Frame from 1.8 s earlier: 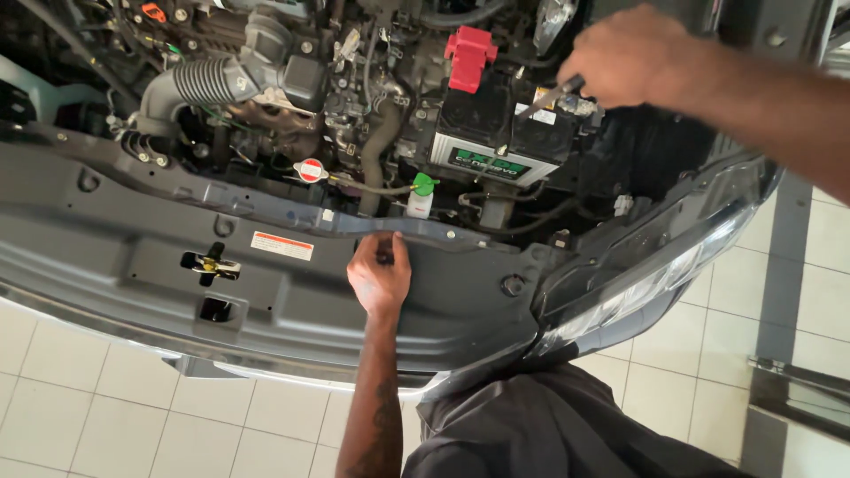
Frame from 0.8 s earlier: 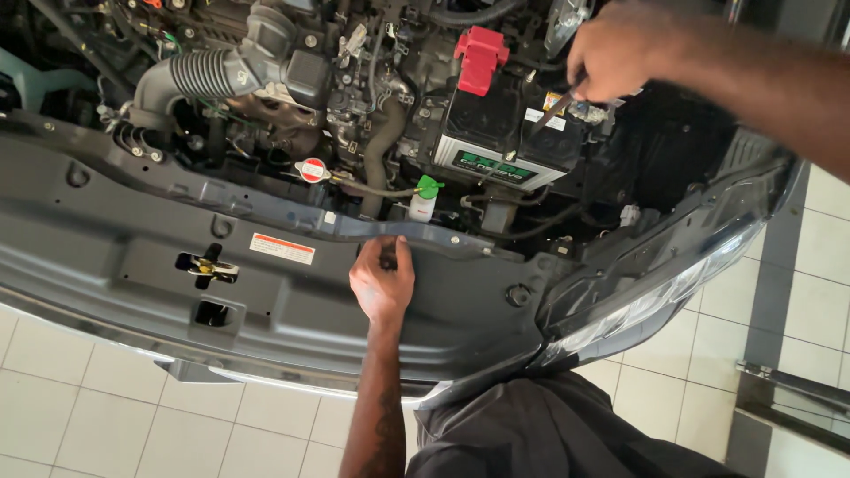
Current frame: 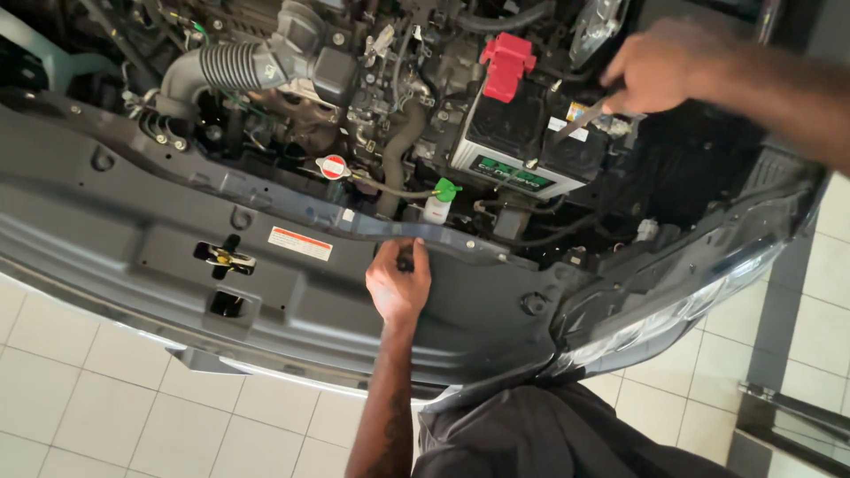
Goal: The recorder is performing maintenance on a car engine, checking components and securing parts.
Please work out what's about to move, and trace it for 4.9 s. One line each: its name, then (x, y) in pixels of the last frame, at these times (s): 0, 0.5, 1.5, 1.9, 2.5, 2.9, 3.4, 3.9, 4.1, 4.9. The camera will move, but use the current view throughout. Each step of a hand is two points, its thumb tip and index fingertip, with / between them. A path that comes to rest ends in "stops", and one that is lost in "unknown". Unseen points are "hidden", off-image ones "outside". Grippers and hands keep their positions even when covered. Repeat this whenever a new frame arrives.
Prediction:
black-handled long metal hand tool: (590, 114) (594, 110) (600, 81) (563, 101) (559, 104) (569, 104) (573, 115) (571, 104) stops
right hand: (612, 111)/(610, 86) (612, 117)/(611, 86) (618, 92)/(619, 76) (605, 105)/(588, 85) (606, 87)/(577, 89) (612, 102)/(582, 83) (601, 106)/(595, 95) (601, 95)/(597, 75) (600, 101)/(578, 77) (592, 109)/(584, 77)

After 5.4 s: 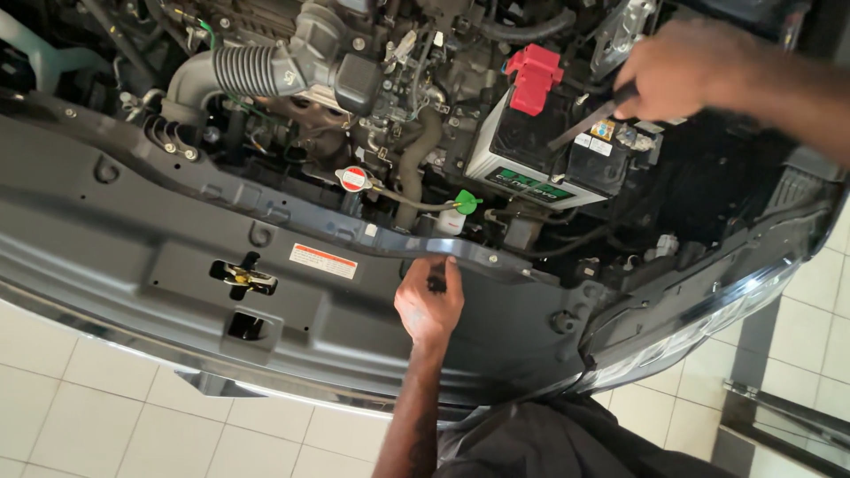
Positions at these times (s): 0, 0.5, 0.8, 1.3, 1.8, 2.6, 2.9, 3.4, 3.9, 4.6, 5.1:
black-handled long metal hand tool: (595, 117) (596, 120) (598, 122) (580, 115) (577, 114) (576, 112) (577, 109) (581, 105) (580, 110) stops
right hand: (628, 117)/(617, 94) (618, 116)/(617, 100) (623, 113)/(623, 101) (604, 122)/(597, 100) (603, 111)/(598, 93) (594, 104)/(606, 83) (605, 99)/(597, 78) (612, 99)/(604, 79) (610, 101)/(602, 82) (595, 105)/(598, 79) (605, 111)/(586, 78)

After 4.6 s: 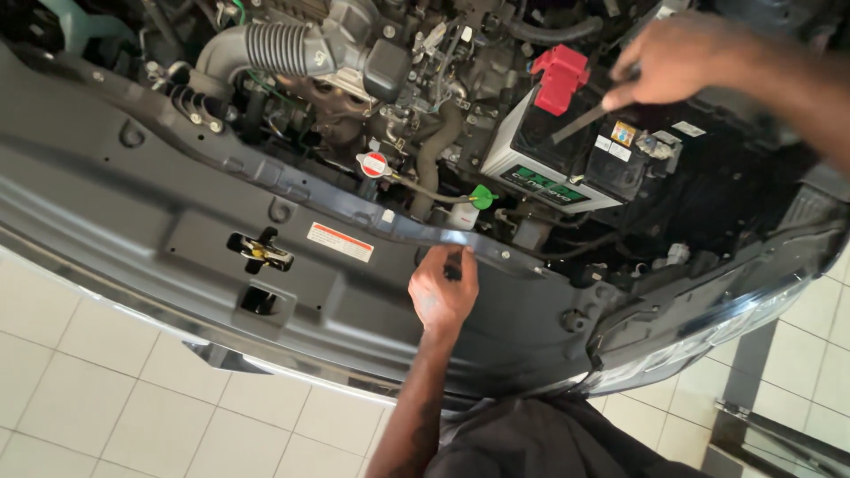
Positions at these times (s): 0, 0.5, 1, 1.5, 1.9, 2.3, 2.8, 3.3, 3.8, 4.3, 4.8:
black-handled long metal hand tool: (598, 112) (592, 112) (589, 110) (597, 111) (594, 103) (583, 103) (576, 104) (573, 108) (585, 106) (584, 108) (574, 106)
right hand: (613, 110)/(617, 85) (623, 115)/(606, 82) (618, 117)/(598, 92) (620, 108)/(619, 88) (620, 102)/(620, 84) (612, 107)/(599, 84) (612, 103)/(587, 86) (593, 102)/(586, 90) (603, 102)/(598, 79) (600, 110)/(602, 81) (598, 112)/(595, 80)

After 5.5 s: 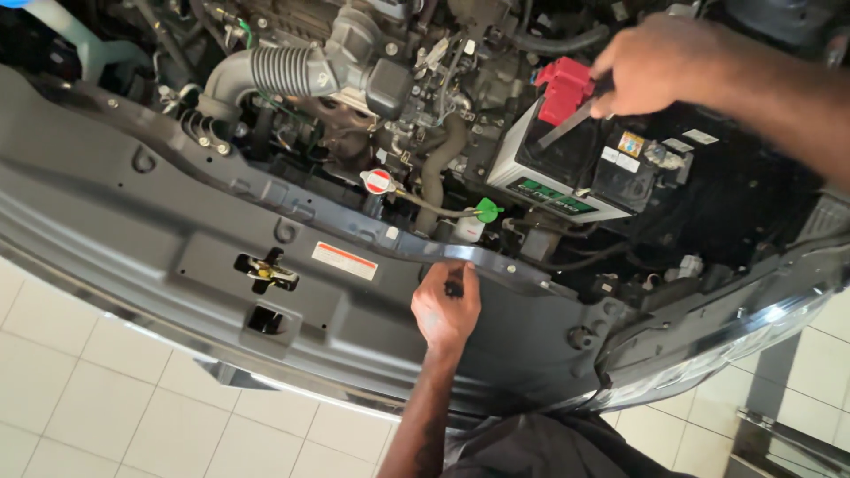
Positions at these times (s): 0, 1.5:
black-handled long metal hand tool: (582, 113) (528, 364)
metal ratchet wrench: (835, 49) (840, 71)
left hand: (469, 262)/(465, 267) (513, 317)/(527, 310)
right hand: (603, 112)/(602, 84) (768, 110)/(808, 94)

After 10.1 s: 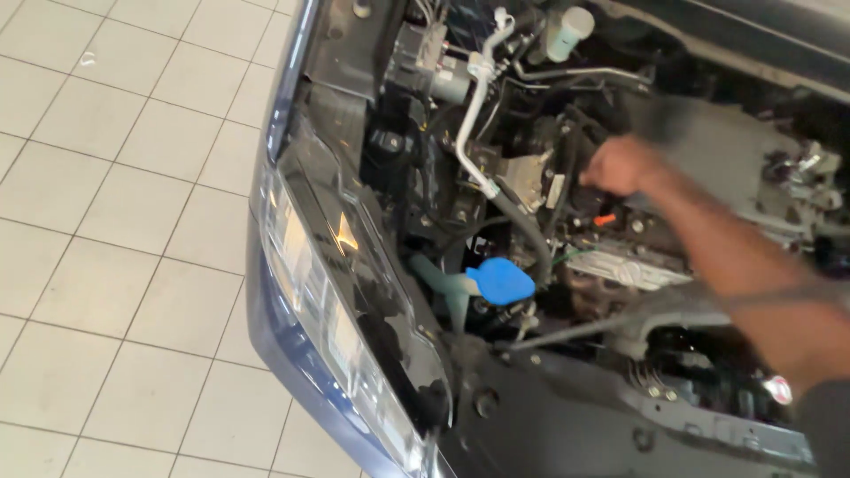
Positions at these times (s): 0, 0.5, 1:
right hand: (580, 171)/(594, 167) (576, 29)/(595, 12) (503, 185)/(506, 170)

